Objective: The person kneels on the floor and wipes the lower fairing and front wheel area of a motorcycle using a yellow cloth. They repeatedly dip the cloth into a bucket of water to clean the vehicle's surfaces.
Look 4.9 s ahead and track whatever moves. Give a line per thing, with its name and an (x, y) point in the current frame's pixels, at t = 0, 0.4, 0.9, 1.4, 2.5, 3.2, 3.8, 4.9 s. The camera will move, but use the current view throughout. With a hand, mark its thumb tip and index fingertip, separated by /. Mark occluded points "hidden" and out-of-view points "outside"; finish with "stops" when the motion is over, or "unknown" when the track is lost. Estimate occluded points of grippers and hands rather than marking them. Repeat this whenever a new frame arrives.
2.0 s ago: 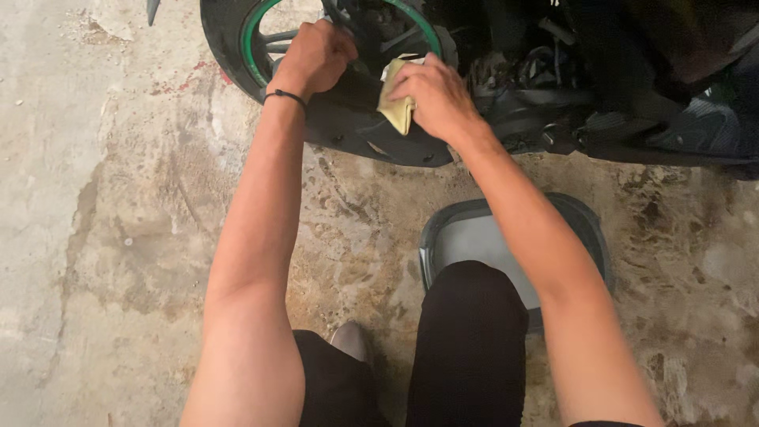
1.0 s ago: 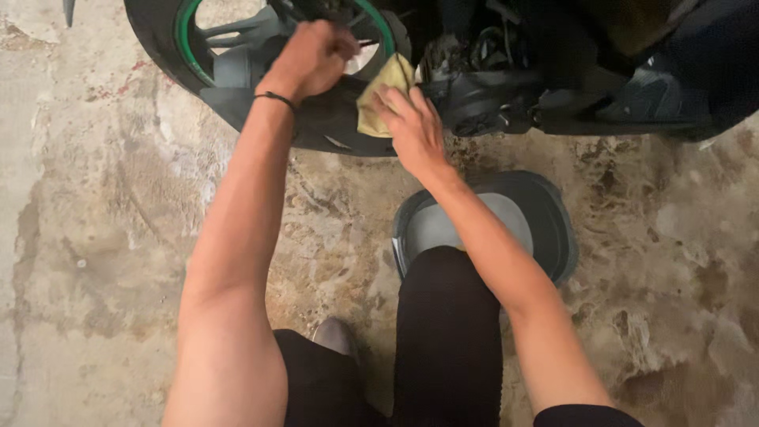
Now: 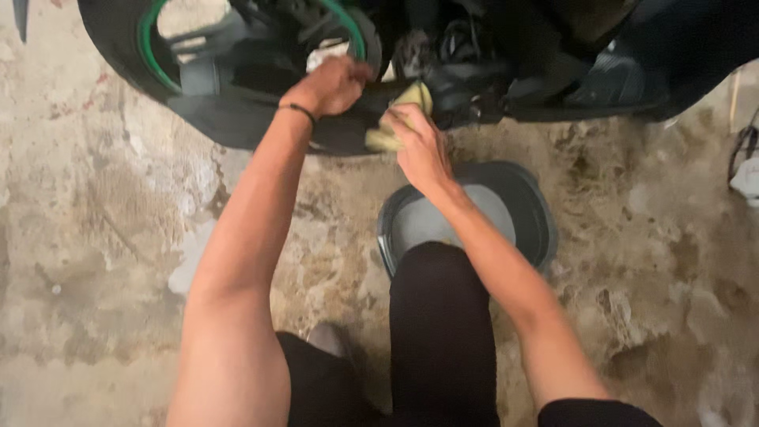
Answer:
yellow cloth: (400, 117) (399, 101) (407, 52) (406, 34) (380, 23) (402, 51) (396, 34) (358, 6)
left hand: (359, 81)/(372, 76) (372, 65)/(379, 68) (387, 32)/(390, 40) (391, 33)/(390, 22) outside (394, 25)/(390, 33) outside/(376, 1) outside
right hand: (406, 138)/(386, 112) (419, 121)/(397, 79) (418, 89)/(404, 37) (416, 65)/(409, 8) (393, 36)/outside (404, 63)/(397, 34) (409, 55)/(391, 13) (373, 12)/outside

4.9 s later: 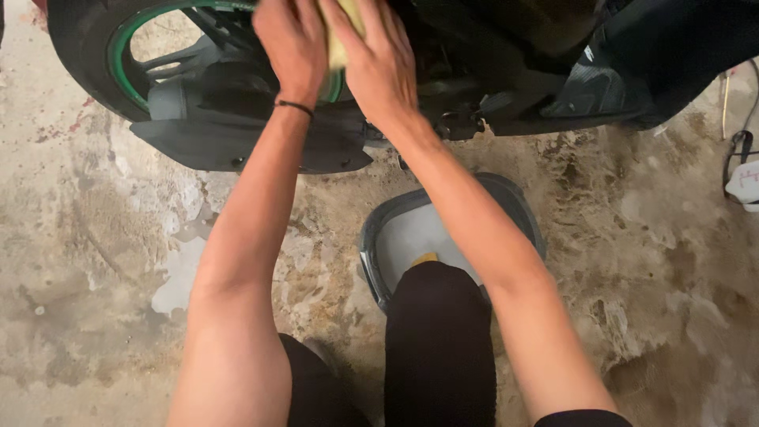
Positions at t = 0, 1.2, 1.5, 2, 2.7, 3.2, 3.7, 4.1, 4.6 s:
yellow cloth: (340, 31) (333, 28) (332, 27) (380, 108) (393, 123) (371, 125) (416, 102) (524, 157) (495, 167)
left hand: outside/(300, 3) outside/(300, 1) outside/(306, 26) (383, 89)/(364, 75) (388, 125)/(386, 106) (376, 92)/(392, 86) (411, 79)/(424, 57) (484, 117)/(479, 114) (465, 154)/(469, 148)
right hand: (356, 37)/outside outside (342, 36)/(336, 5) (400, 108)/(390, 78) (428, 104)/(422, 87) (384, 116)/(376, 95) (403, 109)/(427, 63) (512, 159)/(544, 133) (491, 165)/(510, 153)

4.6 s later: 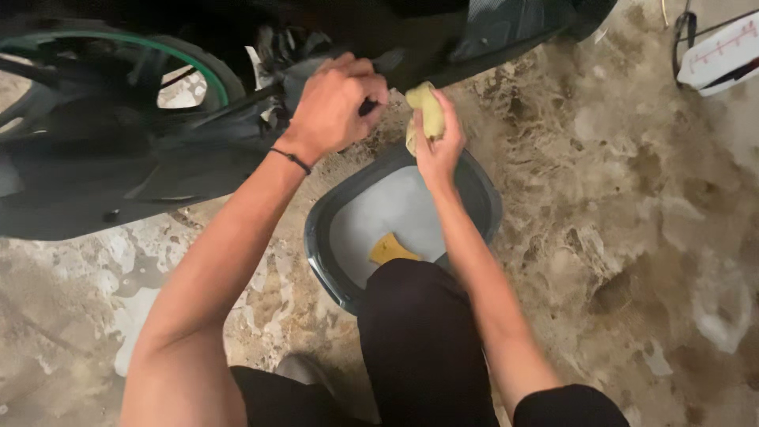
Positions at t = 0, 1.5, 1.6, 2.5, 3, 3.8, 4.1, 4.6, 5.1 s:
yellow cloth: (423, 115) (478, 84) (470, 88) (401, 123) (482, 74) (464, 88) (412, 127) (420, 110) (409, 117)
right hand: (419, 114)/(434, 95) (472, 87)/(488, 66) (462, 93)/(477, 70) (392, 129)/(398, 105) (481, 88)/(482, 61) (458, 100)/(459, 85) (422, 138)/(412, 126) (414, 122)/(410, 120) (402, 133)/(402, 123)

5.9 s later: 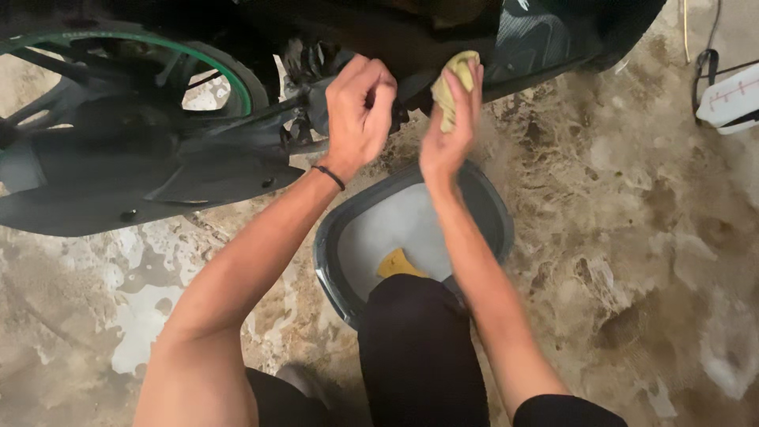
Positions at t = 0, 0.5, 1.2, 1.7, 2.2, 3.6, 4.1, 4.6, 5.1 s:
yellow cloth: (454, 87) (424, 113) (360, 106) (344, 132) (347, 107) (333, 111) (338, 118) (358, 136) (368, 125)
left hand: (389, 85)/(388, 93) (360, 87)/(375, 115) (256, 10)/(293, 37) (308, 65)/(300, 76) (323, 100)/(314, 98) (322, 91)/(321, 95) (324, 98)/(325, 99) (351, 94)/(344, 101) (356, 108)/(354, 94)
right hand: (438, 106)/(445, 72) (418, 131)/(410, 115) (372, 127)/(346, 108) (354, 153)/(334, 150) (351, 140)/(331, 136) (346, 140)/(323, 123) (346, 140)/(324, 128) (357, 153)/(350, 126) (379, 131)/(382, 118)

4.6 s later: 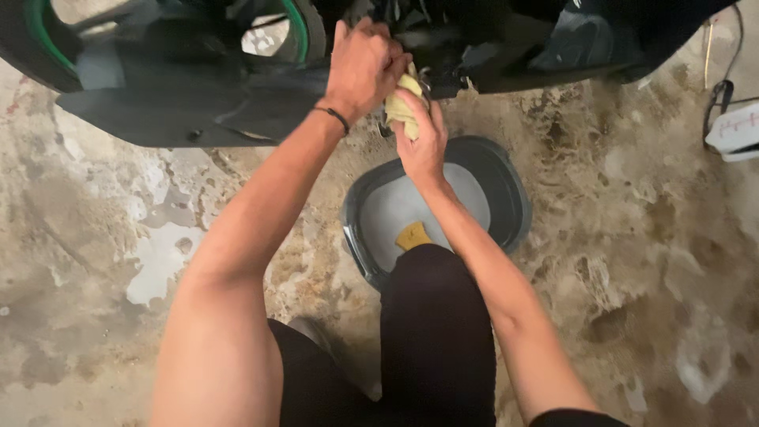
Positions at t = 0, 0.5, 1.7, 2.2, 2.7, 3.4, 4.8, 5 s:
yellow cloth: (404, 102) (413, 94) (407, 99) (393, 107) (397, 125) (391, 114) (389, 114) (382, 103)
left hand: (405, 59)/(395, 66) (407, 74)/(407, 60) (390, 80)/(385, 70) (382, 80)/(366, 86) (392, 124)/(387, 138) (403, 120)/(390, 110) (402, 137)/(391, 132) (382, 106)/(373, 107)
right hand: (399, 120)/(399, 90) (422, 102)/(426, 90) (402, 111)/(415, 103) (391, 115)/(405, 109) (401, 137)/(402, 121) (391, 121)/(397, 110) (397, 119)/(398, 109) (387, 127)/(394, 106)

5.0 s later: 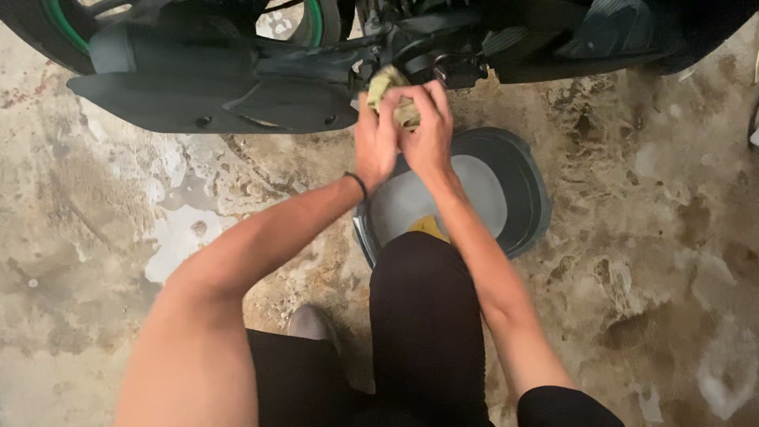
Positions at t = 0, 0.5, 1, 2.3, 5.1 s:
yellow cloth: (390, 94) (385, 50) (387, 64) (398, 83) (182, 88)
left hand: (391, 97)/(383, 98) (384, 65)/(365, 29) (384, 49)/(379, 12) (393, 69)/(387, 38) (160, 124)/(126, 90)
right hand: (395, 118)/(402, 96) (401, 107)/(393, 67) (400, 97)/(396, 57) (393, 125)/(406, 82) (182, 111)/(175, 78)

